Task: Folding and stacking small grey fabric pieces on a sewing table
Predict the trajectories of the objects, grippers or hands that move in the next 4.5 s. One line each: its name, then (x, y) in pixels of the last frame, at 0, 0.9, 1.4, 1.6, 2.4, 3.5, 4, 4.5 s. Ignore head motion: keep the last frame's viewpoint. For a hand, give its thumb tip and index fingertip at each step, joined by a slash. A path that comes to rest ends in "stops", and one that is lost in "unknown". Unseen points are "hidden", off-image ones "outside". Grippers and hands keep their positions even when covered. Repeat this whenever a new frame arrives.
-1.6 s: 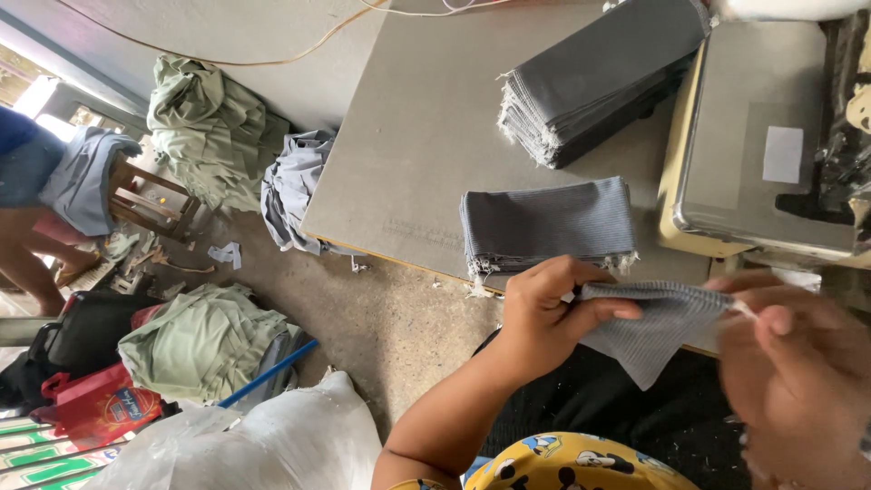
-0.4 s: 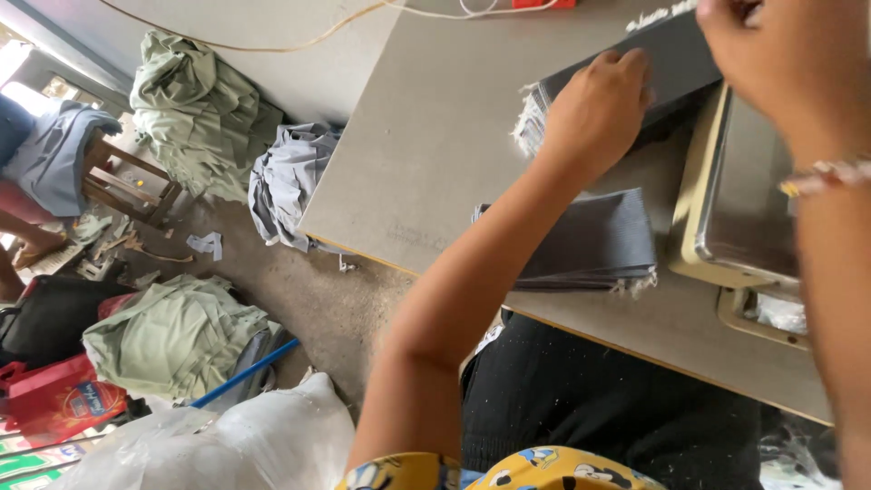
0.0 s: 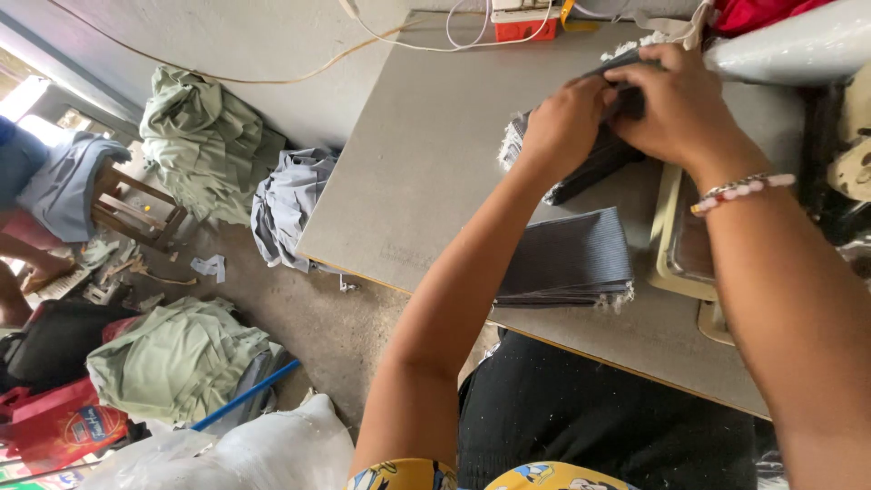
grey ribbed fabric piece: (615, 84) (599, 93) (587, 295) (693, 397) (674, 404) (655, 402) (626, 381) (625, 376)
left hand: (604, 95)/(602, 94) (550, 116)/(567, 97) (501, 243)/(545, 247) (562, 336)/(577, 334) (642, 411)/(632, 392) (647, 402)/(632, 366) (608, 365)/(591, 355) (616, 386)/(583, 363)
right hand: (622, 113)/(609, 74) (627, 101)/(621, 83) (650, 256)/(650, 242) (811, 364)/(771, 327) (690, 392)/(709, 332) (690, 370)/(698, 318) (644, 420)/(650, 376) (640, 397)/(658, 368)

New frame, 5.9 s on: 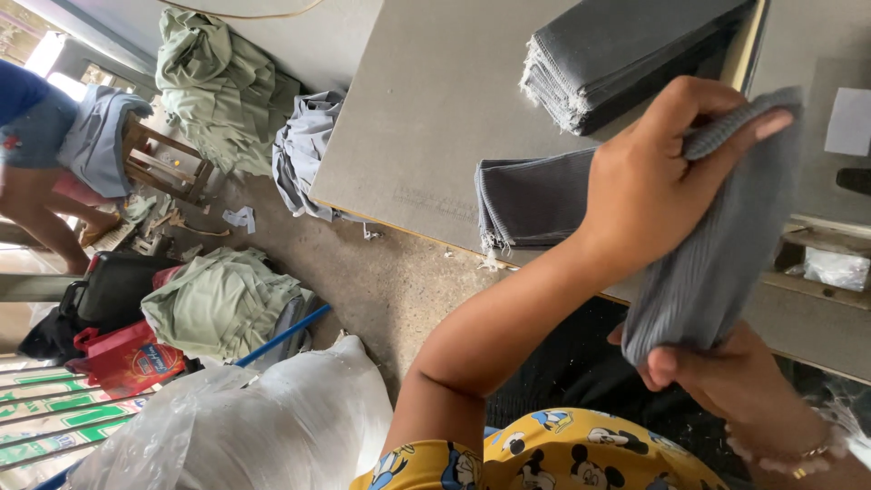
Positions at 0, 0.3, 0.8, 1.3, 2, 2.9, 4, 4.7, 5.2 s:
small stack of grey ribbed fabric pieces: (536, 201) (536, 201) (536, 201) (536, 201) (536, 201) (536, 201) (536, 201) (542, 200) (423, 111)
grey ribbed fabric piece: (714, 238) (718, 237) (721, 264) (729, 356) (721, 357) (706, 332) (630, 251) (547, 193) (425, 101)
left hand: (763, 134)/(726, 112) (748, 140)/(736, 113) (696, 252)/(691, 179) (694, 369)/(642, 328) (722, 375)/(714, 331) (713, 351)/(696, 310) (552, 313)/(538, 289) (549, 250)/(544, 161) (453, 166)/(399, 111)
right hand: (648, 353)/(638, 341) (656, 323)/(633, 347) (715, 345)/(707, 361) (764, 399)/(693, 394) (743, 409)/(708, 394) (715, 407)/(663, 354) (731, 193)/(738, 162) (544, 246)/(573, 165) (474, 120)/(443, 86)

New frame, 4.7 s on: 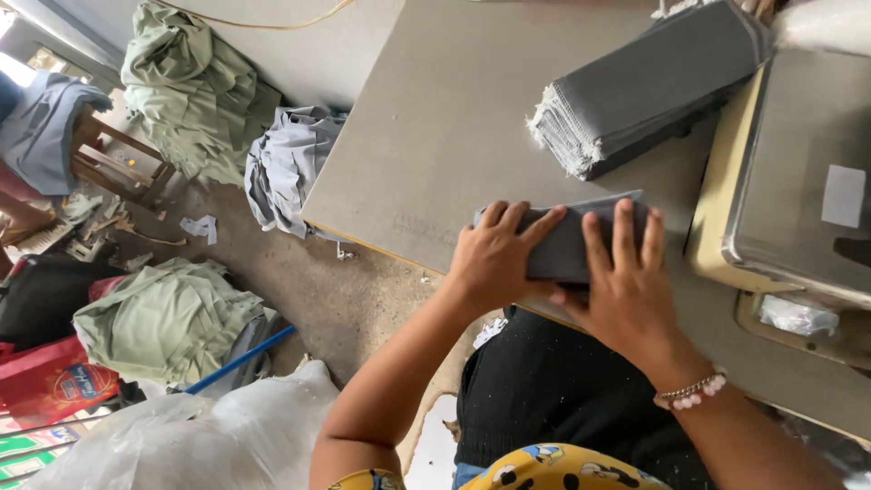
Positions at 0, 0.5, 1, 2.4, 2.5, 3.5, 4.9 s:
small stack of grey ribbed fabric pieces: (561, 245) (437, 144) (426, 147) stops
large stack of grey fabric pieces with white stitching: (646, 90) (646, 90) (664, 81) (619, 219) (612, 217) (659, 233) (659, 233)
grey ribbed fabric piece: (563, 238) (440, 134) (422, 138) stops
grey ribbed fabric piece: hidden hidden hidden hidden hidden (666, 333) (709, 406)
left hand: (558, 293)/(558, 205) (461, 199)/(410, 140) (667, 135)/(638, 8) (647, 283)/(641, 165) (651, 266)/(621, 166) (662, 313)/(639, 317) (643, 387)/(671, 397)
right hand: (553, 288)/(589, 213) (488, 158)/(458, 121) (674, 22)/outside (608, 131)/(605, 86) (626, 164)/(628, 107) (672, 329)/(675, 290) (828, 439)/(767, 396)

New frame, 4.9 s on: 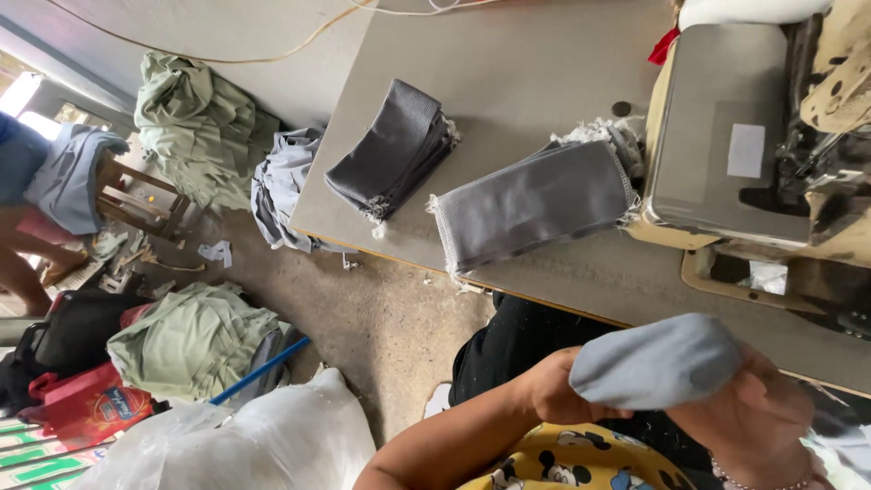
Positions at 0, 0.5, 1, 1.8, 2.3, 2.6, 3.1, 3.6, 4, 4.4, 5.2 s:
grey ribbed fabric piece: (653, 362) (649, 343) (647, 328) (656, 304) (585, 239) (523, 229) (361, 99) (384, 149) stops
grey ribbed fabric piece: (536, 201) (536, 201) (536, 201) (536, 201) (536, 201) (536, 201) (536, 201) (536, 201) (511, 205) (516, 224) (543, 291)
left hand: (607, 356)/(634, 362) (639, 374)/(623, 345) (631, 342)/(620, 292) (688, 198)/(674, 189) (535, 209)/(531, 162) (424, 221)/(418, 215) (293, 173)/(296, 154) (448, 215)/(439, 197) (513, 199)/(507, 203) (511, 229)/(512, 226) (474, 271)/(480, 283)
right hand: (743, 375)/(692, 343) (687, 351)/(650, 338) (660, 346)/(669, 313) (616, 398)/(662, 405) (635, 340)/(653, 327) (625, 260)/(637, 241) (436, 78)/(415, 82) (463, 123)/(434, 93) (538, 226)/(538, 184) (539, 262)/(541, 199) (631, 277)/(644, 269)

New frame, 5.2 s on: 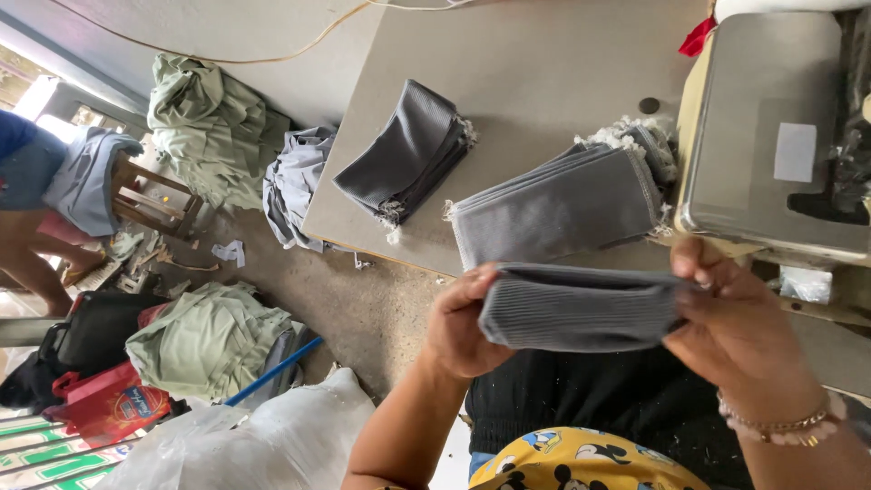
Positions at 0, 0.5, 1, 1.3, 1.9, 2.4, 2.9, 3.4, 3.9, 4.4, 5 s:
grey ribbed fabric piece: (582, 308) (662, 363) (649, 358) (669, 344) (670, 331) (671, 330) (666, 305) (638, 260) (617, 278) (618, 293) (620, 273)
left hand: (500, 280)/(506, 293) (631, 371)/(641, 379) (610, 340)/(621, 354) (597, 345)/(597, 317) (667, 358)/(650, 302) (675, 352)/(660, 299) (693, 293)/(676, 254) (650, 202)/(620, 180) (640, 208)/(614, 182) (646, 218)/(619, 193) (614, 197)/(590, 181)
right hand: (673, 287)/(688, 278) (698, 354)/(704, 240) (714, 329)/(672, 239) (703, 338)/(716, 247) (692, 348)/(727, 247) (713, 332)/(760, 280) (615, 380)/(622, 356) (609, 333)/(634, 341) (589, 366)/(592, 354) (585, 378)/(574, 344) (593, 375)/(591, 358)

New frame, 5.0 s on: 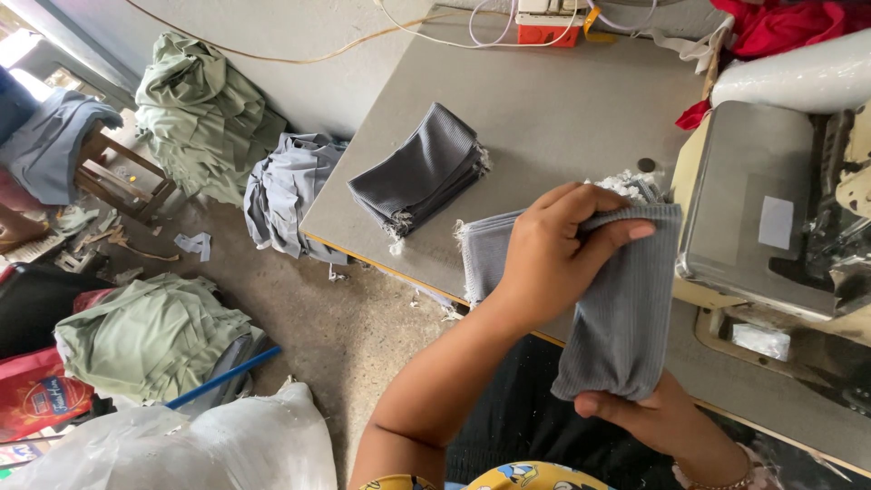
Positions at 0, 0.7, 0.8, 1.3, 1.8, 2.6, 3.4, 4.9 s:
grey ribbed fabric piece: (623, 306) (554, 254) (534, 208) (430, 164) stops
grey ribbed fabric piece: (501, 259) (501, 259) (501, 259) (501, 259) (501, 259) (589, 263) (706, 358) (761, 411)
left hand: (646, 229)/(622, 213) (451, 212)/(439, 214) (423, 204)/(413, 197) (404, 225)/(384, 176) (557, 256)/(542, 251) (557, 254)/(549, 252) (525, 314)/(540, 315) (671, 395)/(634, 379)
right hand: (581, 405)/(578, 388) (637, 287)/(630, 231) (606, 222)/(606, 168) (517, 149)/(483, 131) (600, 248)/(590, 226) (570, 284)/(576, 234) (725, 357)/(709, 322) (721, 373)/(726, 293)

